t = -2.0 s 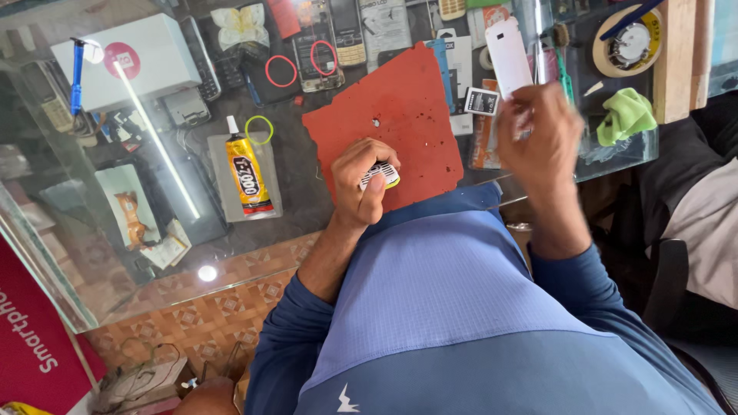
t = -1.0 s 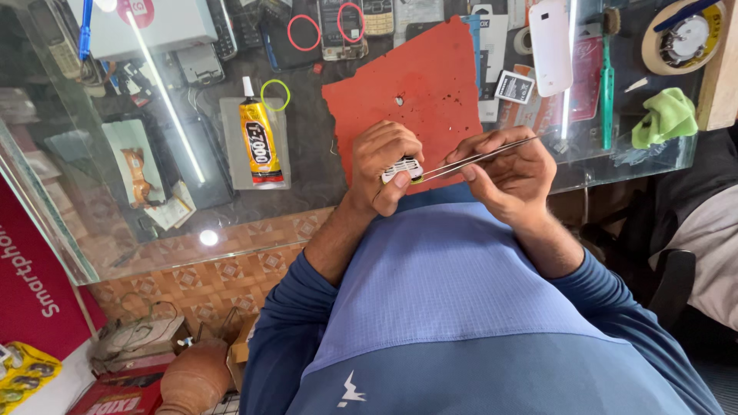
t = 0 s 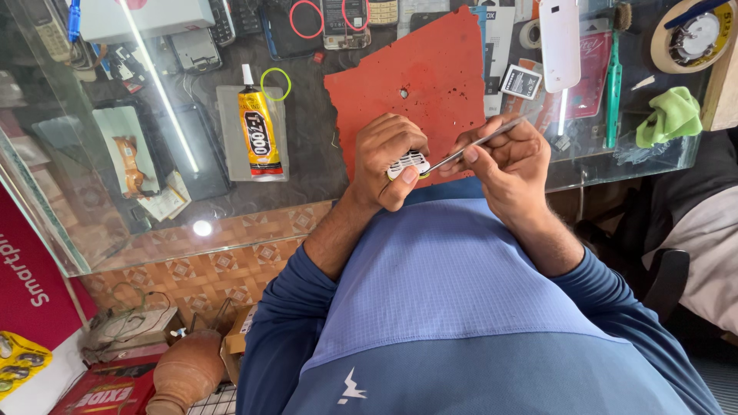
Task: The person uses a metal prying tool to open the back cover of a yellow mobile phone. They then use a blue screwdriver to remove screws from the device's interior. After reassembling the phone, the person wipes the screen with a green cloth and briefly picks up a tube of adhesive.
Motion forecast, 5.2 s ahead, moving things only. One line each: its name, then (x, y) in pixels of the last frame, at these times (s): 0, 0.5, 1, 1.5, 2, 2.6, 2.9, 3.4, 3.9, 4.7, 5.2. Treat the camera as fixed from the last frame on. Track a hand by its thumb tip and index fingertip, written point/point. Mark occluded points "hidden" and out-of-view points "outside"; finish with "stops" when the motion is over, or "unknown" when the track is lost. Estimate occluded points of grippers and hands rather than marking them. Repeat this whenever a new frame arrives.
yellow and white keypad phone: (408, 166) (406, 162) (416, 140) (415, 150) (416, 151) (429, 151) (433, 156) (437, 165) (444, 170) (443, 123) (456, 131)
metal tweezers (prying tool): (475, 144) (491, 137) (477, 156) (477, 183) (475, 192) (490, 186) (483, 182) (490, 187) (508, 201) (524, 125) (515, 139)
left hand: (416, 168)/(419, 154) (414, 163)/(417, 148) (409, 126)/(427, 139) (424, 143)/(425, 143) (429, 143)/(425, 144) (424, 140)/(431, 144) (429, 146)/(430, 149) (449, 169)/(443, 145) (456, 168)/(454, 151) (435, 138)/(439, 107) (416, 144)/(447, 115)
right hand: (472, 146)/(482, 131) (483, 140)/(492, 122) (428, 153)/(441, 136) (432, 155)/(444, 148) (438, 151)/(445, 150) (443, 155)/(452, 151) (441, 158)/(451, 138) (442, 169)/(465, 151) (453, 165)/(468, 161) (477, 115)/(494, 112) (474, 122)/(487, 112)

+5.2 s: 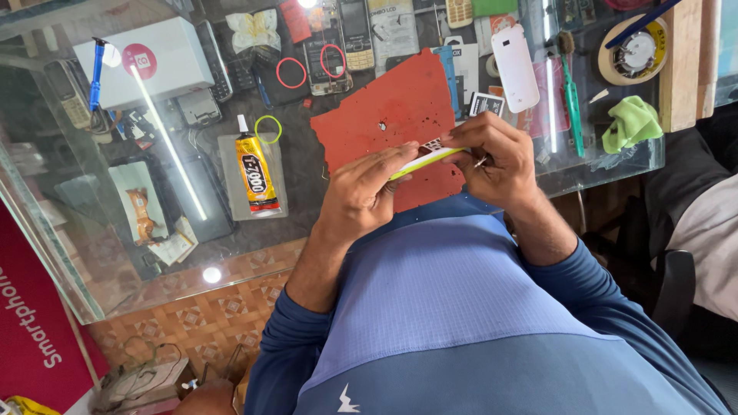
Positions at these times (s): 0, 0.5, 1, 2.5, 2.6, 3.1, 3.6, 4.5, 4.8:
yellow and white keypad phone: (426, 159) (419, 164) (416, 168) (412, 213) (414, 216) (417, 222) (421, 220) stops
metal tweezers (prying tool): (480, 161) (465, 179) (456, 176) (511, 177) (516, 181) (511, 181) (497, 182) (516, 195) (514, 196)
left hand: (393, 174)/(413, 146) (417, 181)/(415, 155) (412, 178)/(415, 154) (432, 217)/(422, 194) (431, 217)/(423, 196) (438, 219)/(424, 201) stops
right hand: (442, 150)/(451, 141) (425, 172)/(432, 146) (425, 171)/(432, 159) (483, 192)/(511, 170) (483, 194)/(514, 172) (486, 199)/(510, 174) (491, 195)/(503, 172) (492, 209)/(516, 189) (490, 211)/(513, 189)

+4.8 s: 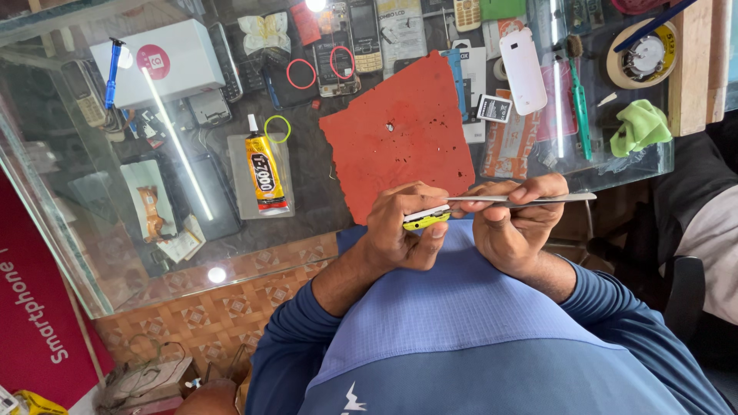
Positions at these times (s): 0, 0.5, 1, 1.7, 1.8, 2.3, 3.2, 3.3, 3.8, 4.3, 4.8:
yellow and white keypad phone: (426, 218) (426, 224) (427, 232) (424, 226) (422, 219) (423, 221) (423, 212) (422, 209) (428, 216) (443, 192) (447, 185)
metal tweezers (prying tool): (521, 199) (527, 202) (536, 209) (516, 200) (515, 196) (491, 181) (466, 187) (467, 189) (480, 205) (488, 166) (502, 170)
left hand: (448, 219)/(435, 200) (451, 227)/(436, 204) (455, 232)/(443, 210) (448, 231)/(436, 207) (432, 231)/(432, 202) (415, 203)/(442, 213) (416, 190)/(432, 199) (418, 195)/(428, 202) (438, 223)/(431, 207) (428, 205)/(436, 188) (427, 197)/(433, 170)
right hand: (497, 214)/(521, 193) (506, 215)/(529, 195) (509, 224)/(533, 204) (499, 214)/(518, 192) (493, 209)/(513, 187) (476, 200)/(467, 205) (438, 221)/(443, 191) (434, 219)/(441, 194) (439, 220)/(447, 204) (454, 193)/(459, 174) (457, 180)/(458, 161)

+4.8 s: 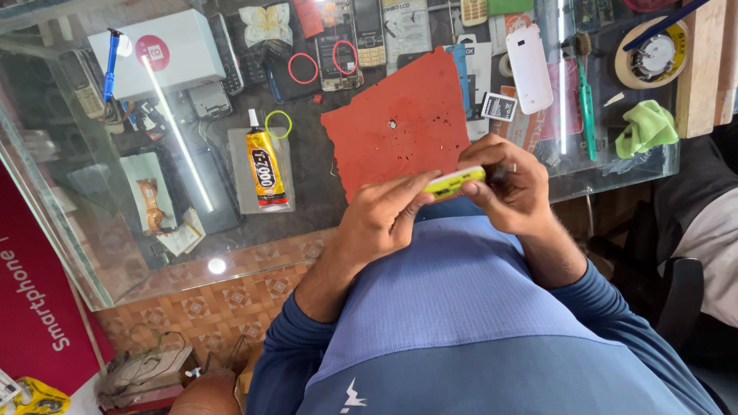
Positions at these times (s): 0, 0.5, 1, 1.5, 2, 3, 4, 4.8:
yellow and white keypad phone: (451, 183) (431, 190) (432, 196) (432, 183) (446, 175) (414, 163) (412, 160) (411, 152)
metal tweezers (prying tool): (507, 168) (480, 197) (505, 215) (494, 177) (495, 166) (479, 131) (563, 83) (563, 83)
left hand: (430, 195)/(438, 168) (433, 198)/(438, 169) (432, 208)/(428, 180) (390, 156)/(418, 150) (423, 184)/(430, 169) (414, 171)/(402, 172) (434, 176)/(376, 128) (458, 152)/(456, 131)
right hand: (462, 179)/(463, 159) (443, 186)/(450, 170) (449, 195)/(459, 173) (451, 179)/(454, 153) (462, 173)/(472, 159) (470, 150)/(475, 114) (583, 99)/(583, 94) (493, 122)/(499, 121)

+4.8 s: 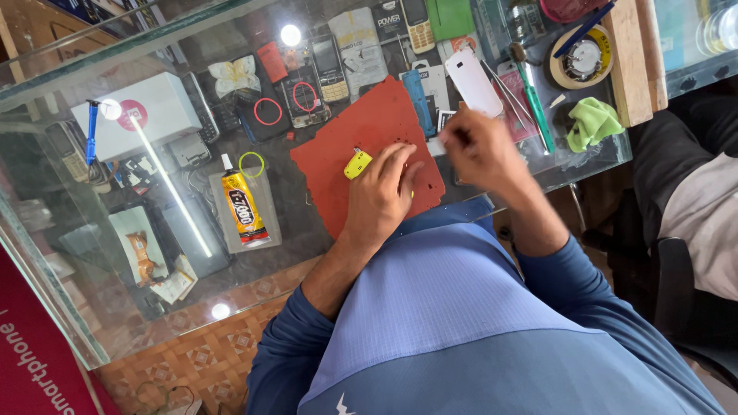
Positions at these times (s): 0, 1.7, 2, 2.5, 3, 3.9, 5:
yellow and white keypad phone: (375, 174) (376, 186) (394, 172) (386, 175) (385, 176) (386, 176) (378, 173)
blue precision screwdriver: hidden hidden (406, 108) (399, 147) (387, 164) (379, 168) (367, 164)
left hand: (417, 168)/(410, 150) (372, 212)/(370, 206) (390, 195)/(387, 189) (359, 189)/(349, 186) (362, 189)/(352, 186) (362, 186)/(353, 183) (369, 185)/(346, 149)

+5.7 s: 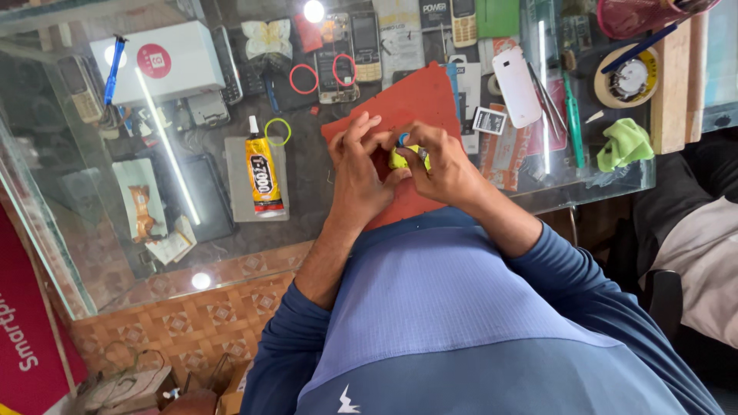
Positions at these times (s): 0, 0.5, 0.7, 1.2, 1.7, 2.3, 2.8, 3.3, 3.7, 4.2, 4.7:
yellow and white keypad phone: (415, 159) (434, 158) (435, 155) (434, 154) (425, 143) (423, 146) (427, 152) (435, 142) (423, 145) (423, 151) (415, 149)
blue precision screwdriver: (405, 139) (398, 145) (397, 143) (394, 144) (530, 89) (519, 108) (516, 101) (448, 149) (429, 161) (484, 139) (456, 162)
left hand: (403, 166)/(365, 114) (399, 164)/(377, 117) (402, 163)/(386, 125) (403, 157)/(371, 112) (410, 159)/(370, 114) (409, 163)/(376, 119) (418, 169)/(401, 137) (433, 159)/(431, 153) (421, 169)/(424, 163) (402, 163)/(401, 161) (409, 170)/(404, 163)
right hand: (394, 152)/(412, 138) (394, 163)/(403, 147) (394, 161)/(397, 148) (394, 165)/(400, 145) (521, 103)/(543, 74) (522, 116)/(529, 113) (509, 107)/(532, 103) (429, 156)/(439, 156) (417, 169)/(431, 165) (461, 147)/(463, 139) (438, 169)/(487, 167)

